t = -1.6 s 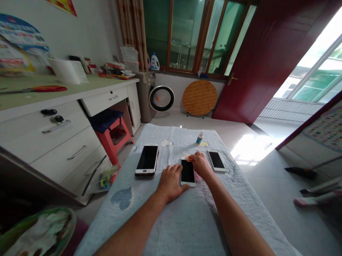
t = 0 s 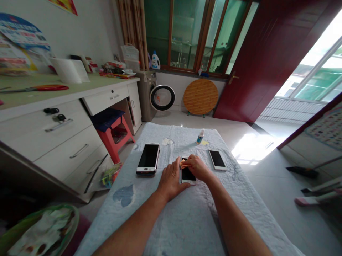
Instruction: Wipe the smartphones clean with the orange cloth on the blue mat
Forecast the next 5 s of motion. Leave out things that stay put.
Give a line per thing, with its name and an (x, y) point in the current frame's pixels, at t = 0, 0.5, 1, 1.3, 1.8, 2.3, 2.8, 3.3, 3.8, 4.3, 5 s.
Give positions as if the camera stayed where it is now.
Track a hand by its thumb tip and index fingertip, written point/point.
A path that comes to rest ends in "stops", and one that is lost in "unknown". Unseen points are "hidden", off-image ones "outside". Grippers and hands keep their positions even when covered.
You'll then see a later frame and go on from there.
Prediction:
orange cloth: (183, 164) (189, 167) (191, 155) (185, 158) (187, 158) (191, 155) (183, 154) (191, 154) (193, 156) (195, 158) (198, 177)
left hand: (189, 185)/(181, 158) (190, 185)/(184, 166) (190, 185)/(187, 167) (191, 185)/(183, 161) (190, 184)/(186, 167) stops
right hand: (189, 165)/(180, 165) (191, 168)/(184, 167) (194, 158)/(190, 155) (188, 159)/(183, 158) (190, 161)/(185, 157) (194, 157)/(191, 156) (183, 154)/(184, 155) (190, 154)/(193, 156) unknown

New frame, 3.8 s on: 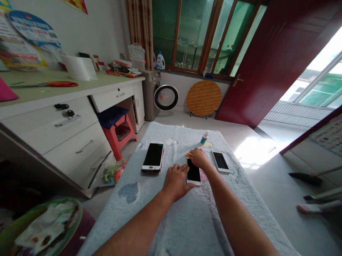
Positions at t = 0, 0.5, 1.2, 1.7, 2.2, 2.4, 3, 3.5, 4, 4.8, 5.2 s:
orange cloth: (197, 157) (199, 159) (202, 178) (195, 175) (195, 156) (191, 156) (185, 161) (196, 155) (185, 157) (185, 157) (185, 165)

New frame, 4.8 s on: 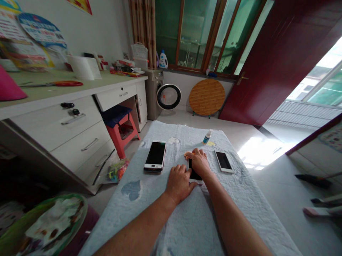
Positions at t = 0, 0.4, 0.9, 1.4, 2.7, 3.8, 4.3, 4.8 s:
orange cloth: (188, 156) (187, 164) (187, 158) (188, 165) (190, 179) (190, 171) (196, 156) (190, 173)
left hand: (200, 184)/(192, 173) (198, 183)/(192, 172) (200, 183)/(192, 174) (199, 183)/(188, 165) (195, 182)/(189, 155) stops
right hand: (189, 159)/(185, 156) (187, 166)/(185, 167) (189, 160)/(185, 159) (188, 166)/(185, 167) (192, 180)/(186, 183) (193, 172)/(187, 171) (196, 158)/(194, 158) (193, 174)/(187, 175)

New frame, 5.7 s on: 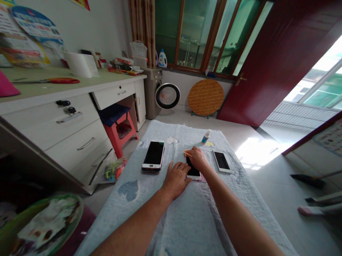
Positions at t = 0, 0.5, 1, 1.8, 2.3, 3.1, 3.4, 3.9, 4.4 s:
orange cloth: (187, 153) (185, 157) (194, 152) (193, 161) (198, 156) (204, 181) (196, 177) (193, 161) (197, 175)
left hand: (191, 178)/(192, 169) (193, 180)/(193, 171) (193, 180)/(192, 170) (193, 180)/(193, 170) (193, 180)/(192, 170) (192, 180)/(192, 170) (194, 178)/(192, 168) (192, 179)/(190, 162) (192, 179)/(191, 168)
right hand: (188, 154)/(185, 155) (187, 157)/(184, 159) (195, 153)/(193, 154) (192, 162)/(189, 162) (197, 155)/(197, 159) (201, 180)/(201, 182) (194, 178)/(193, 176) (193, 163)/(190, 162) (193, 178)/(190, 175)

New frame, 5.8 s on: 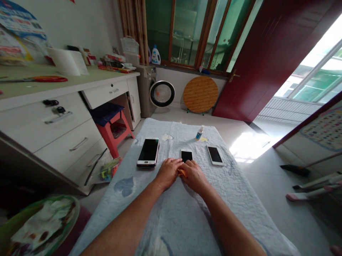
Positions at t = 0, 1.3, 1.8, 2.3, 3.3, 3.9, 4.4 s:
orange cloth: (182, 172) (187, 171) (193, 171) (192, 170) (194, 170) (194, 162) (198, 171)
right hand: (181, 173)/(180, 171) (188, 174)/(187, 171) (195, 172)/(193, 171) (192, 172)/(190, 170) (196, 173)/(194, 171) (194, 162)/(193, 163) (196, 174)/(197, 178)

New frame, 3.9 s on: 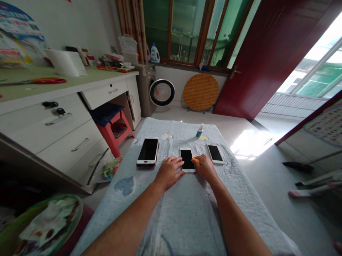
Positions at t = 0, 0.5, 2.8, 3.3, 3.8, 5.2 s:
orange cloth: (194, 161) (198, 170) (191, 146) (181, 147) (187, 146) (182, 154)
left hand: (184, 173)/(185, 163) (184, 172)/(185, 163) (185, 173)/(185, 163) (183, 173)/(185, 163) (185, 173)/(185, 163) (183, 172)/(179, 149)
right hand: (194, 160)/(193, 162) (196, 172)/(197, 176) (190, 148)/(192, 150) (182, 147)/(182, 148) (187, 147)/(188, 148) (181, 157)/(179, 158)

